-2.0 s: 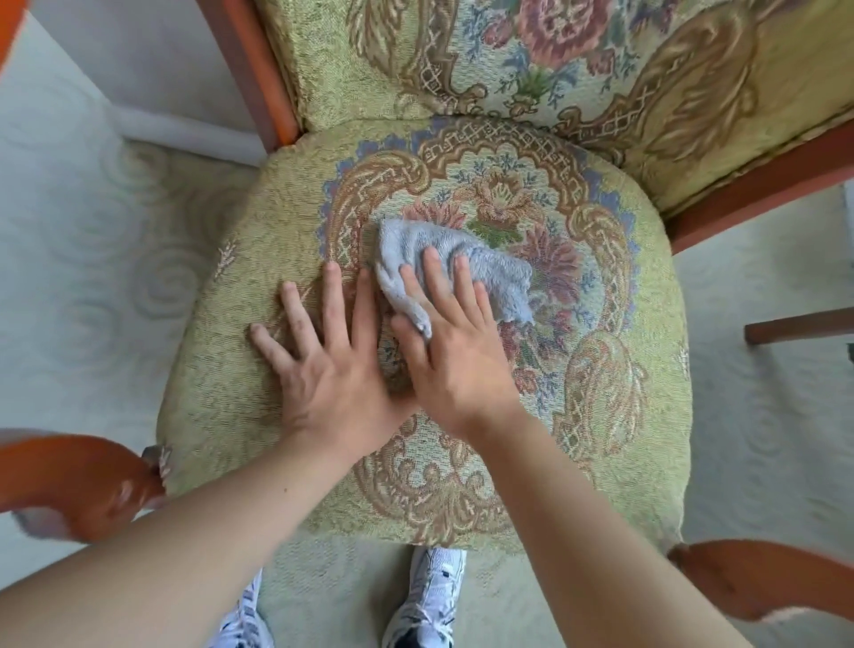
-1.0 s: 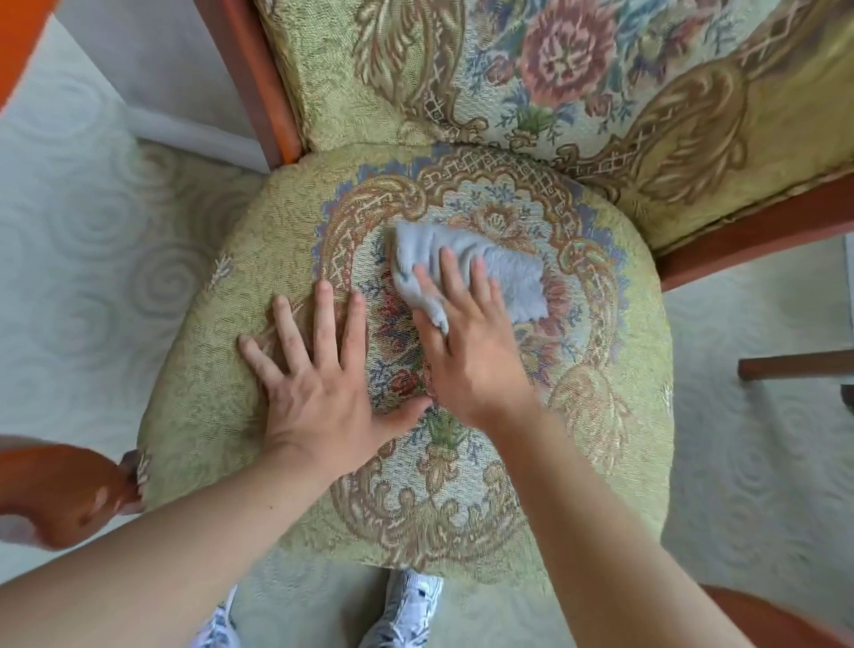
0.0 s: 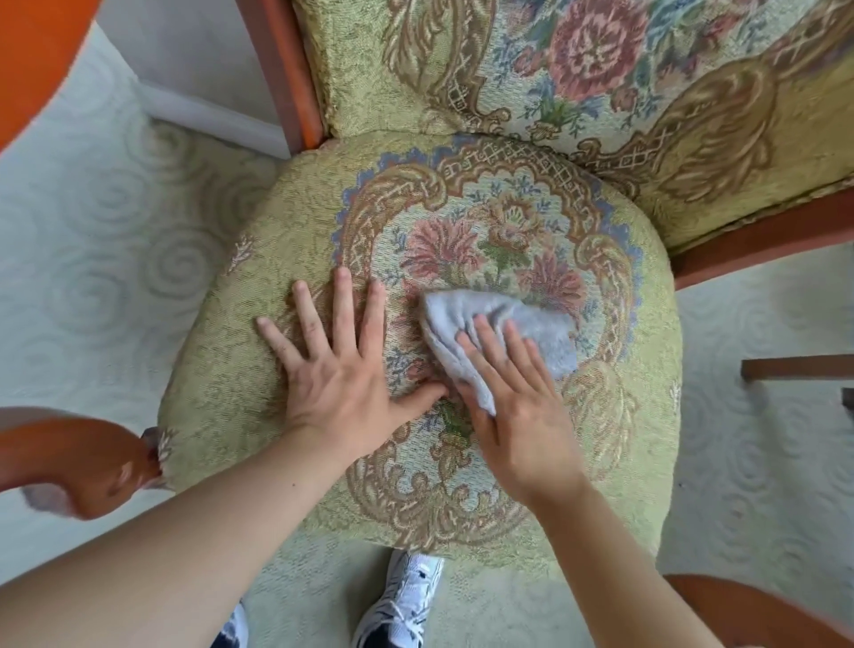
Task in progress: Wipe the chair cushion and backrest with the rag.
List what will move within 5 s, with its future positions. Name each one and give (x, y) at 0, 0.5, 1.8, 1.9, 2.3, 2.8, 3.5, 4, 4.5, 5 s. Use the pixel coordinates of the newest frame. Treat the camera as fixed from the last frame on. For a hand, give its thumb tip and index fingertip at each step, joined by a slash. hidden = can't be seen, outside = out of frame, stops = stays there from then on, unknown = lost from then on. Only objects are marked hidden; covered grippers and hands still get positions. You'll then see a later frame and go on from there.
light gray rag: (496, 337) (608, 275) (517, 241) (500, 316) (490, 310) (541, 451) (574, 470) hidden hidden hidden
left hand: (441, 372)/(363, 278) (436, 373)/(362, 277) (433, 375)/(365, 281) (419, 375)/(367, 282) (404, 396)/(360, 299) (405, 398)/(359, 302) (414, 425)/(389, 341) unknown
right hand: (469, 388)/(467, 334) (575, 281)/(600, 249) (470, 274)/(483, 226) (457, 359)/(465, 304) (445, 342)/(457, 286) (498, 496)/(514, 433) (570, 486)/(520, 508) unknown

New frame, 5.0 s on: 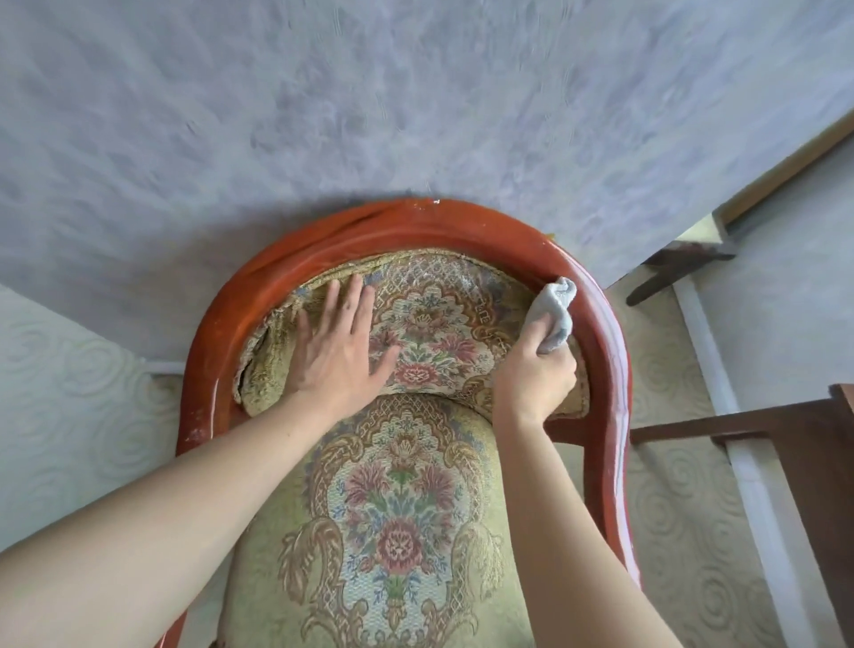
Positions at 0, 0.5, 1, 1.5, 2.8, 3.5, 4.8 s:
light gray rag: (552, 314) (427, 291) (557, 297) (416, 284) (516, 293) (580, 297) (418, 288)
left hand: (396, 341)/(363, 282) (375, 376)/(361, 292) (373, 360)/(359, 289) (357, 360)/(358, 290) (356, 323)/(362, 293) (355, 315)/(357, 284) (354, 330)/(352, 291)
right hand: (554, 317)/(524, 336) (392, 308)/(407, 274) (560, 312)/(527, 320) (395, 317)/(397, 285) (495, 298)/(494, 291) (601, 312)/(564, 311) (417, 290)/(395, 287)

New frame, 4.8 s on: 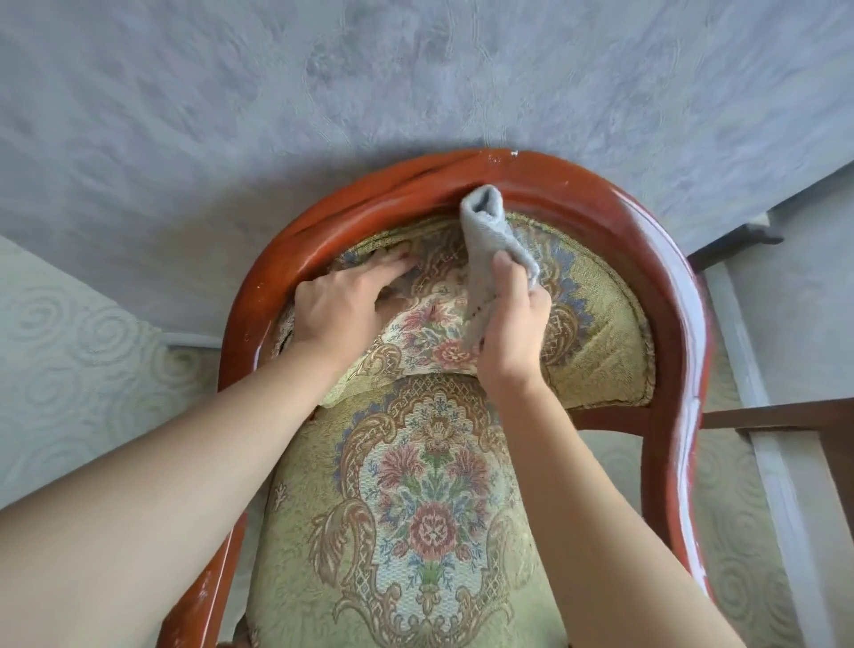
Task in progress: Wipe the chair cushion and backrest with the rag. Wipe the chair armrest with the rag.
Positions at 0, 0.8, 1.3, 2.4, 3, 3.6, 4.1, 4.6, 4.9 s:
light gray rag: (494, 254) (357, 568) outside (192, 556) (216, 474) (226, 427) (265, 282) (234, 398) (247, 295)
left hand: (408, 302)/(407, 258) outside outside outside (230, 637)/(196, 611) (273, 481)/(221, 473) (266, 466)/(223, 497) stops
right hand: (493, 256)/(467, 252) (371, 537)/(342, 566) outside (185, 595)/(183, 531) (205, 509)/(187, 475) (236, 466)/(212, 436) (265, 309)/(261, 264) (226, 450)/(208, 410) (246, 337)/(239, 291)

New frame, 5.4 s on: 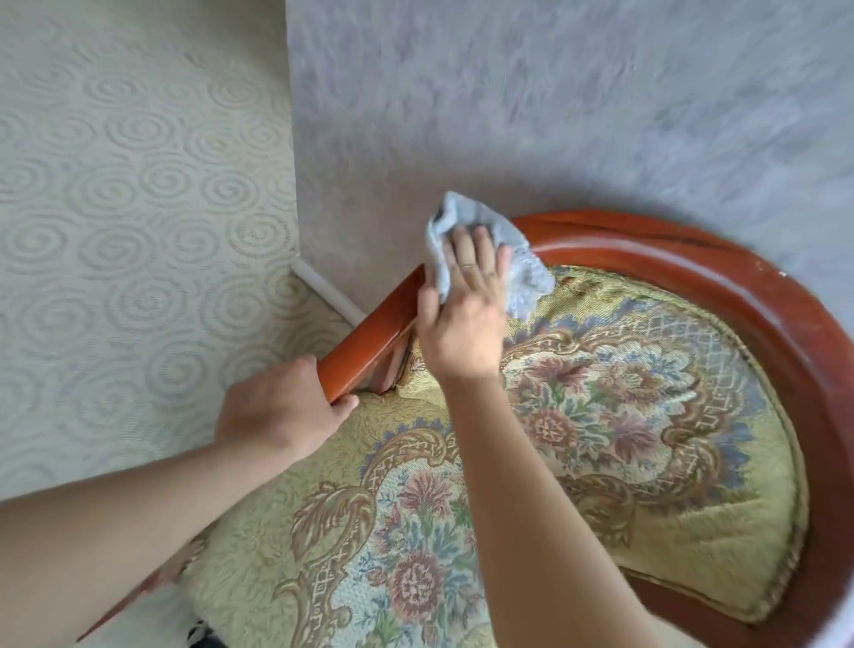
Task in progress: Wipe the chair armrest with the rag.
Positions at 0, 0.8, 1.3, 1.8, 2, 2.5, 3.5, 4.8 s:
light gray rag: (483, 251) (476, 270) (592, 225) (385, 313) (499, 245) (448, 271) (436, 267) outside
left hand: (358, 391)/(313, 392) (353, 389)/(312, 390) (354, 389)/(312, 393) (347, 386)/(309, 394) (354, 388)/(313, 390) (354, 386)/(312, 390) (371, 375)/(318, 395) (728, 303)/(693, 249)
right hand: (440, 280)/(455, 236) (434, 297)/(449, 255) (594, 233)/(614, 210) (344, 363)/(353, 317) (482, 277)/(492, 240) (409, 309)/(418, 265) (412, 282)/(392, 287) outside

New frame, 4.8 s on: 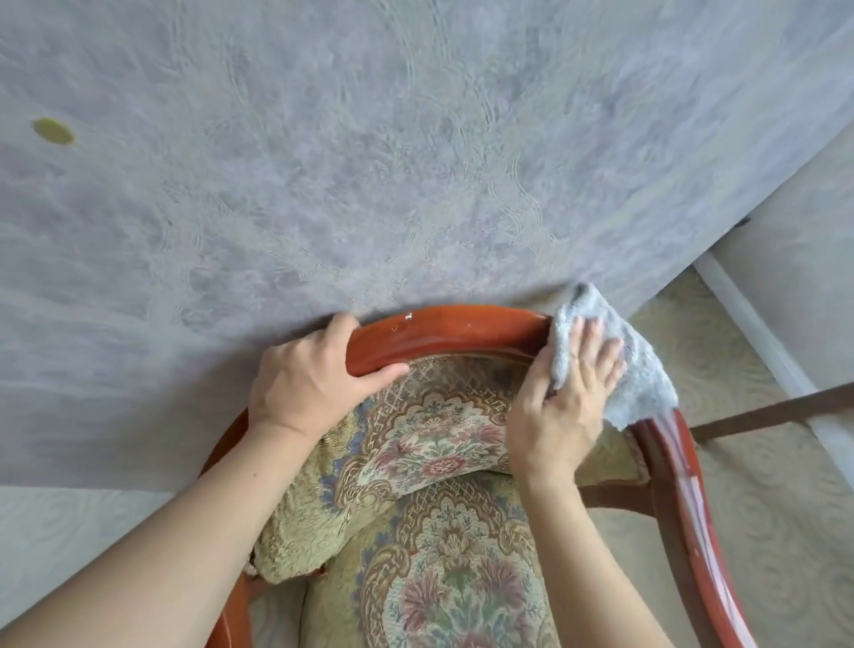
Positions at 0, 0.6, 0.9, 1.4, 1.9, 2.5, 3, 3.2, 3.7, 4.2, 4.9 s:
light gray rag: (608, 358) (608, 341) (430, 330) (484, 328) (665, 405) (594, 362) (432, 324) (565, 353) (476, 319) (631, 375) outside
left hand: (404, 364)/(350, 335) (405, 365)/(348, 340) (375, 349)/(344, 337) (391, 356)/(347, 341) (405, 362)/(355, 335) (404, 364)/(352, 335) (398, 362)/(351, 339) (402, 367)/(354, 334) (405, 366)/(353, 334) (410, 367)/(352, 338) (619, 474)/(639, 380)
right hand: (552, 351)/(588, 320) (573, 353)/(596, 318) (379, 373)/(390, 320) (424, 361)/(454, 316) (660, 396)/(674, 385) (577, 383)/(604, 348) (402, 356)/(415, 312) (549, 367)/(572, 332) (437, 358)/(450, 312) (618, 369)/(649, 352) outside

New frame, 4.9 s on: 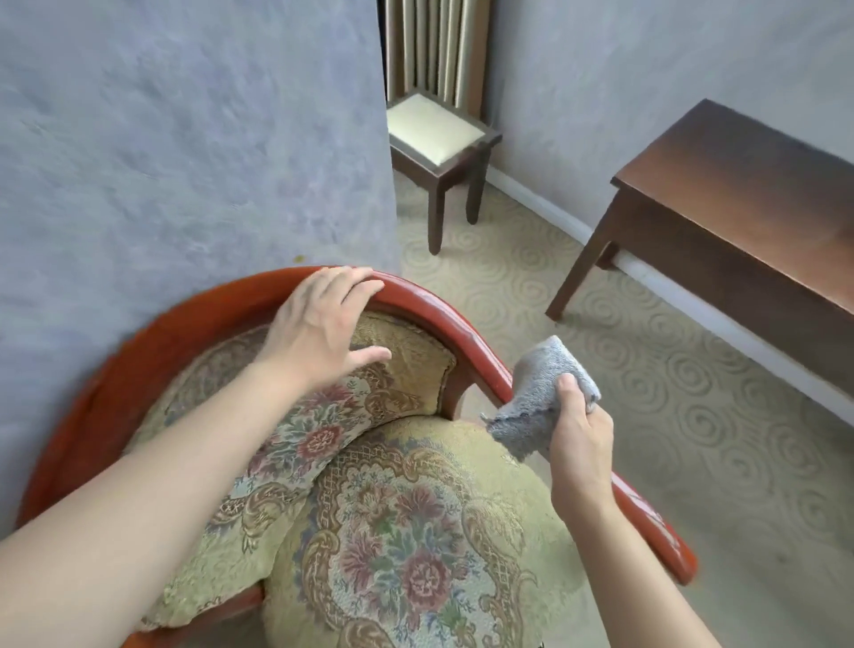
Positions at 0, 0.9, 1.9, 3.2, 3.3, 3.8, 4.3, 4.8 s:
light gray rag: (542, 395) (504, 365) (474, 338) (584, 445) (577, 433) (660, 502) (573, 441) (673, 528)
left hand: (386, 359)/(370, 284) (446, 344)/(414, 305) (437, 318)/(410, 306) (465, 347)/(441, 301) (467, 349)/(454, 294) (488, 387)/(480, 341) (504, 398)/(475, 352) (503, 397)/(476, 352)
right hand: (565, 376)/(539, 398) (463, 361)/(493, 344) (468, 382)/(461, 333) (556, 473)/(562, 437) (550, 431)/(551, 412) (632, 507)/(650, 485) (517, 454)/(543, 415) (646, 531)/(666, 509)

